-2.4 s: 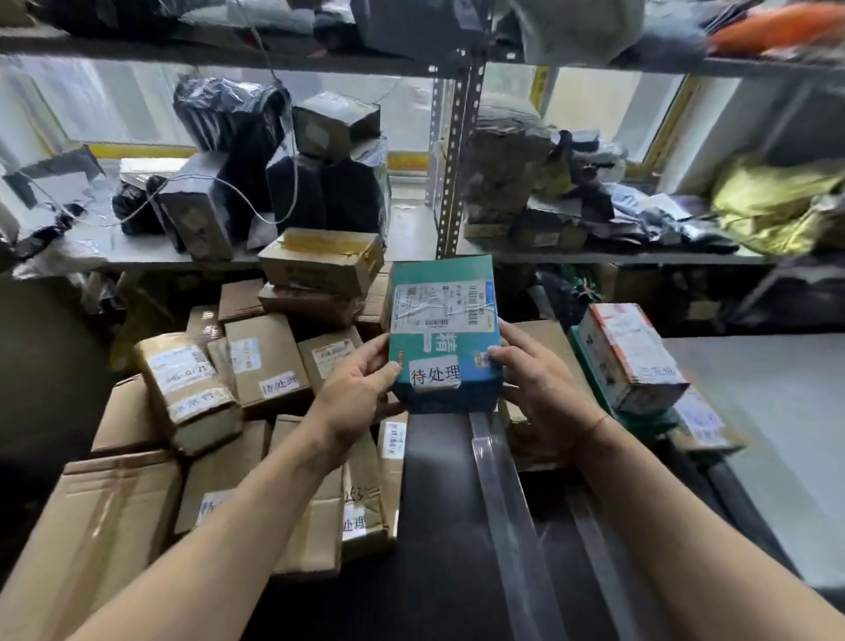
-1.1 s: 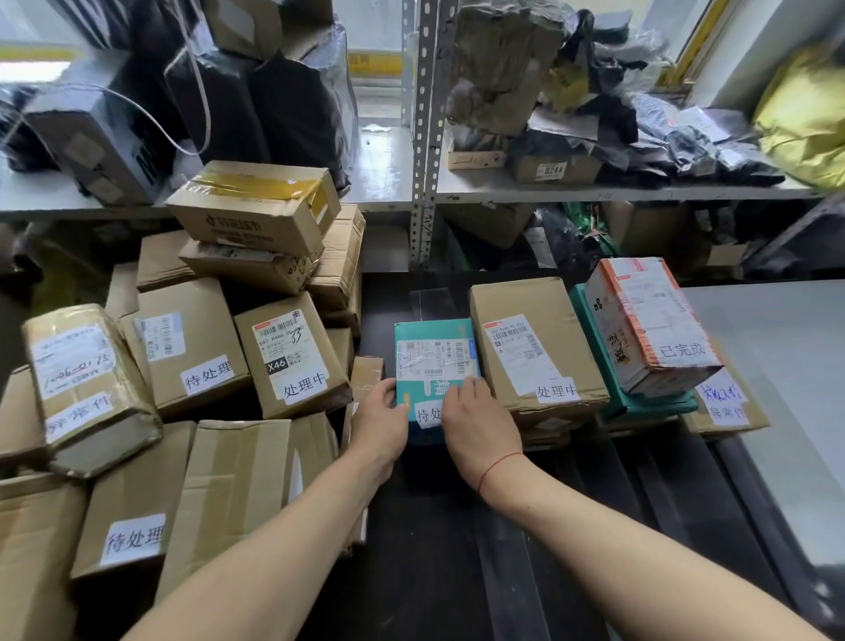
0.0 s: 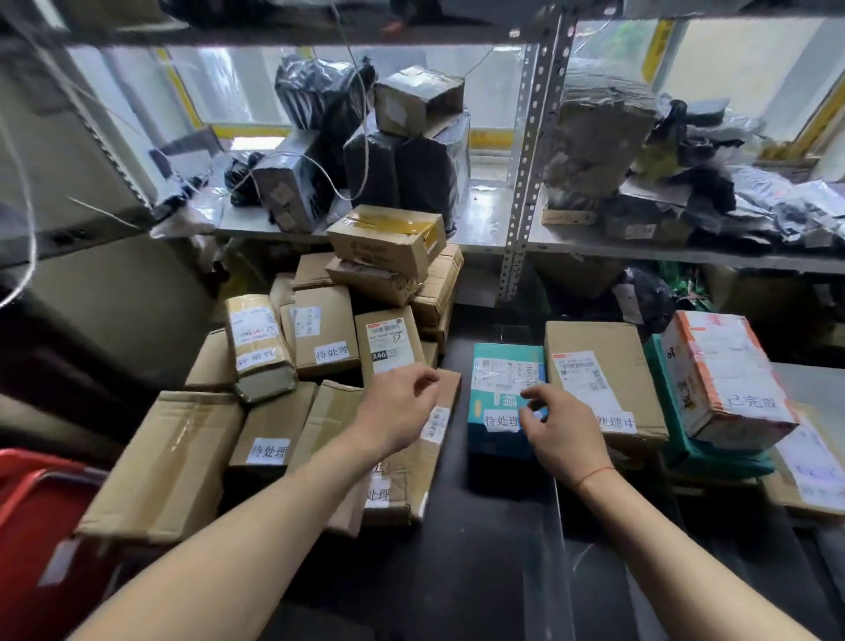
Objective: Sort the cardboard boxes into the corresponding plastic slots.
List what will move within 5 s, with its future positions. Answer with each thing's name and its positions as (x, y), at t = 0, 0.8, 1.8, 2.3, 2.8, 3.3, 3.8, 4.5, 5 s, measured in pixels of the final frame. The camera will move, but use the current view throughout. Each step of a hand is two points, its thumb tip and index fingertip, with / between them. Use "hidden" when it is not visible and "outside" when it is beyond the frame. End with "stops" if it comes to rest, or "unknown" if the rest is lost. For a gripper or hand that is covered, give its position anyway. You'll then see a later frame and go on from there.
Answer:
taped cardboard box labeled 已完成: (330, 443) (330, 443) (318, 389) (325, 407) (369, 410) (524, 469) (727, 510) (739, 332) (724, 337)
left hand: (438, 381)/(443, 377) (248, 450)/(266, 446) (261, 397)/(280, 379) (263, 414)/(269, 376) (305, 420)/(317, 379) (494, 492)/(497, 446) (734, 541)/(715, 476) (761, 327)/(755, 313) (739, 328)/(749, 320)
right hand: (521, 405)/(523, 389) (283, 465)/(349, 419) (325, 406)/(320, 392) (326, 430)/(330, 411) (376, 435)/(385, 413) (593, 528)/(581, 486) outside/(838, 550) outside/(829, 335) (832, 353)/(802, 344)

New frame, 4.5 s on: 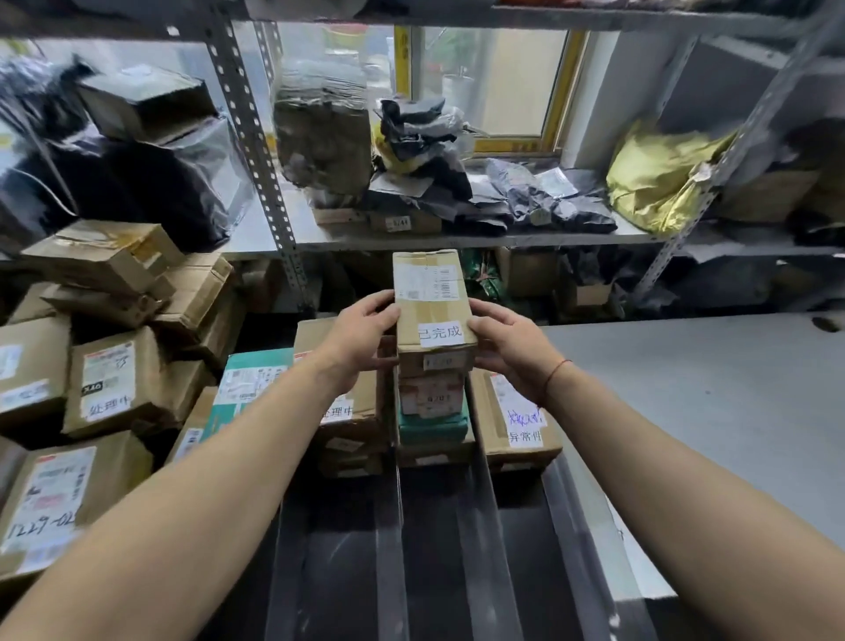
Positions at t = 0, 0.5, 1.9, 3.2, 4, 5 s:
taped cardboard box labeled 已完成: (433, 309) (431, 315) (460, 313) stops
cardboard box marked 1229-0253: (66, 502) (66, 502) (66, 502) (52, 524) (168, 377) (237, 370)
left hand: (399, 304)/(403, 292) (397, 307)/(404, 299) (14, 515)/(32, 486) outside (93, 377)/(118, 350) (185, 369)/(195, 347)
right hand: (472, 322)/(460, 304) (467, 319)/(459, 314) (103, 487)/(111, 476) (44, 553)/(86, 499) (155, 446)/(191, 364) (230, 415)/(260, 342)

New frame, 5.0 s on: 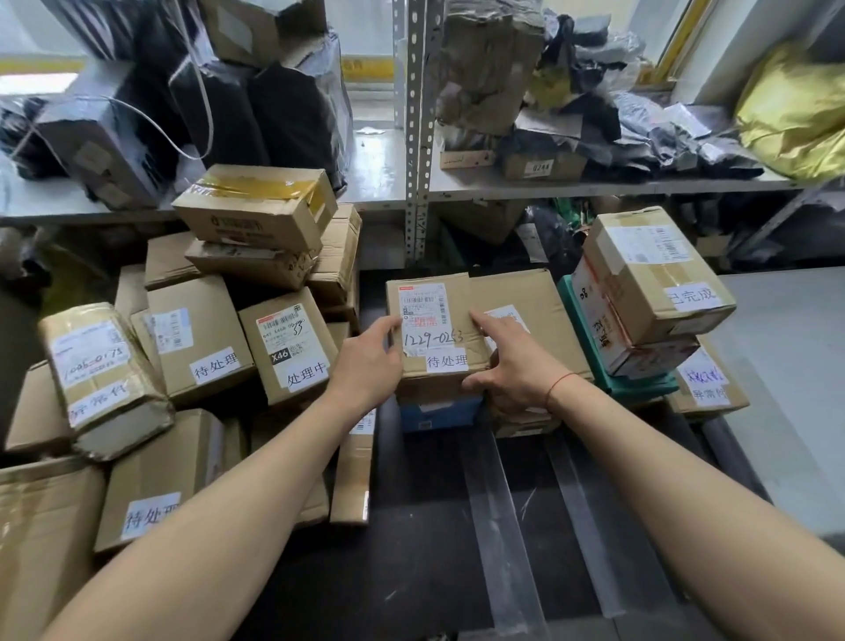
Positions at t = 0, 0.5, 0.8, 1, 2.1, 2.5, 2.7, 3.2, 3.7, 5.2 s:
long taped box labeled 异常件: (106, 378) (106, 378) (106, 378) (106, 378) (89, 373) (83, 364) (58, 347) (63, 317) (143, 345) (635, 319)
left hand: (403, 335)/(398, 311) (400, 339)/(396, 311) (359, 332)/(360, 317) (294, 348)/(300, 336) (5, 433)/(24, 407) (33, 460)/(59, 418) outside/(31, 395) outside (42, 426)/(52, 371) (639, 399)/(636, 321)
right hand: (462, 383)/(472, 305) (462, 386)/(471, 310) (442, 342)/(455, 307) (400, 346)/(403, 327) (80, 419)/(128, 369) (26, 448)/(103, 382) (32, 430)/(88, 355) (4, 414)/(83, 365) (127, 431)/(139, 368) (741, 424)/(741, 342)

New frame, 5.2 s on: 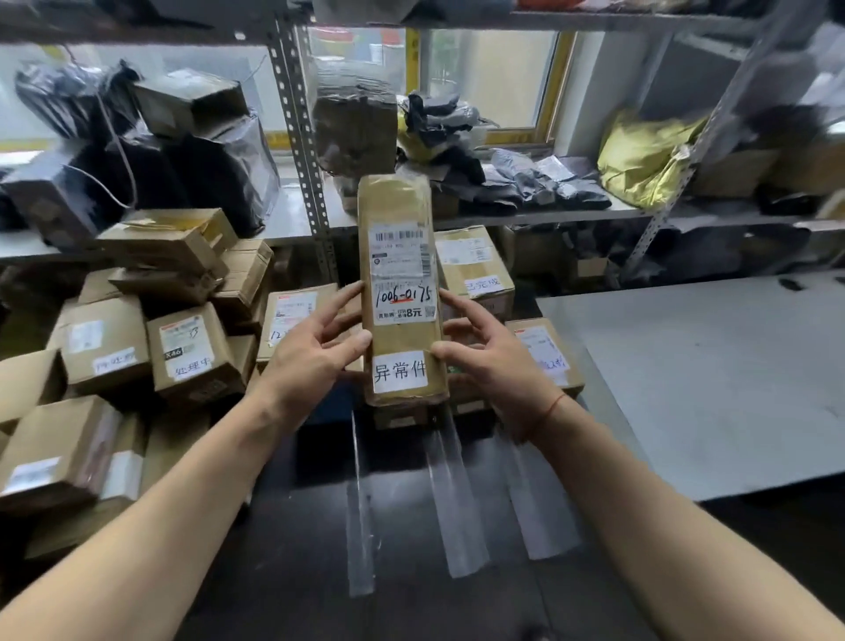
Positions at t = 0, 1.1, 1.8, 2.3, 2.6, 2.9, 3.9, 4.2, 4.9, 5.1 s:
long taped box labeled 异常件: (401, 291) (553, 322) (542, 330) (545, 326) (542, 347) stops
left hand: (365, 333)/(362, 279) (550, 351)/(541, 325) (546, 352)/(541, 334) (549, 348)/(539, 332) (544, 354)/(540, 345) (491, 384)/(485, 368) (146, 439)/(149, 422) (124, 393)/(126, 377) (158, 380)/(160, 384) (141, 370)/(144, 385)
right hand: (434, 346)/(439, 292) (584, 351)/(573, 323) (569, 352)/(561, 329) (577, 342)/(574, 328) (596, 341)/(587, 335) (559, 357)/(548, 350) (216, 401)/(213, 392) (178, 370)/(183, 358) (177, 359)/(202, 343) (183, 351)/(207, 338)

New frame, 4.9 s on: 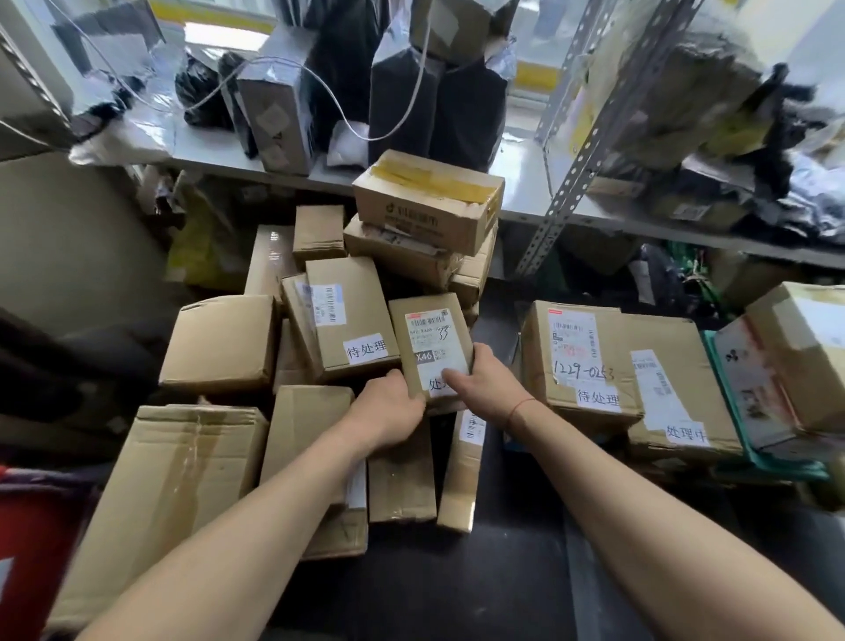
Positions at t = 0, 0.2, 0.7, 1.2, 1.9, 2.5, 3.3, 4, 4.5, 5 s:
cardboard box marked X46: (433, 348) (450, 356) (464, 317) (475, 321) (723, 333) (699, 369) stops
left hand: (420, 389)/(406, 385) (420, 381)/(410, 394) (425, 336)/(405, 302) (436, 335)/(433, 301) (702, 358)/(717, 337) (699, 386)/(685, 359) (696, 368)/(687, 347) (438, 365)/(430, 336) (329, 361)/(317, 332) (333, 340)/(320, 325)
right hand: (446, 370)/(462, 349) (468, 369)/(487, 354) (499, 352)/(513, 331) (514, 355)/(530, 331) (800, 378)/(799, 340) (766, 400)/(761, 370) (780, 379)/(777, 344) (503, 359)/(490, 341) (403, 351)/(398, 333) (386, 335)/(386, 340)

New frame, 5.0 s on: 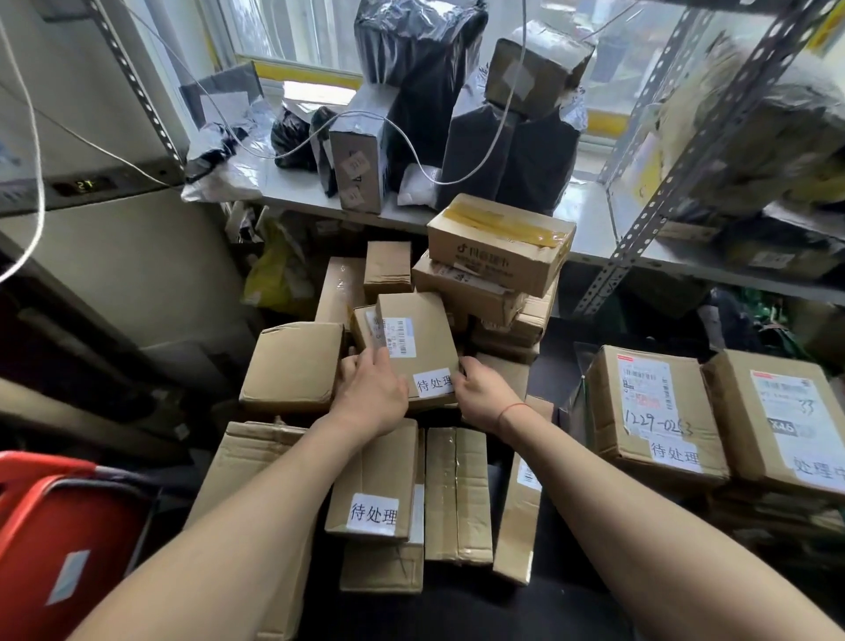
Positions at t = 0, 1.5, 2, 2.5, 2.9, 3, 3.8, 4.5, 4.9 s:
待处理 cardboard box with small barcode: (419, 346) (607, 369) (691, 389) (677, 403) stops
left hand: (404, 372)/(390, 356) (566, 365)/(567, 326) (656, 389)/(643, 354) (646, 394)/(632, 363) (638, 402)/(626, 378) (618, 396)/(609, 377) (424, 377)/(420, 357) (466, 258)/(465, 228) (455, 261)/(457, 213)
right hand: (453, 371)/(451, 376) (669, 417)/(661, 375) (761, 436)/(747, 427) (722, 451)/(721, 438) (742, 417)/(744, 414) (730, 403)/(724, 385) (503, 379)/(495, 356) (540, 268)/(543, 237) (533, 286)/(539, 227)

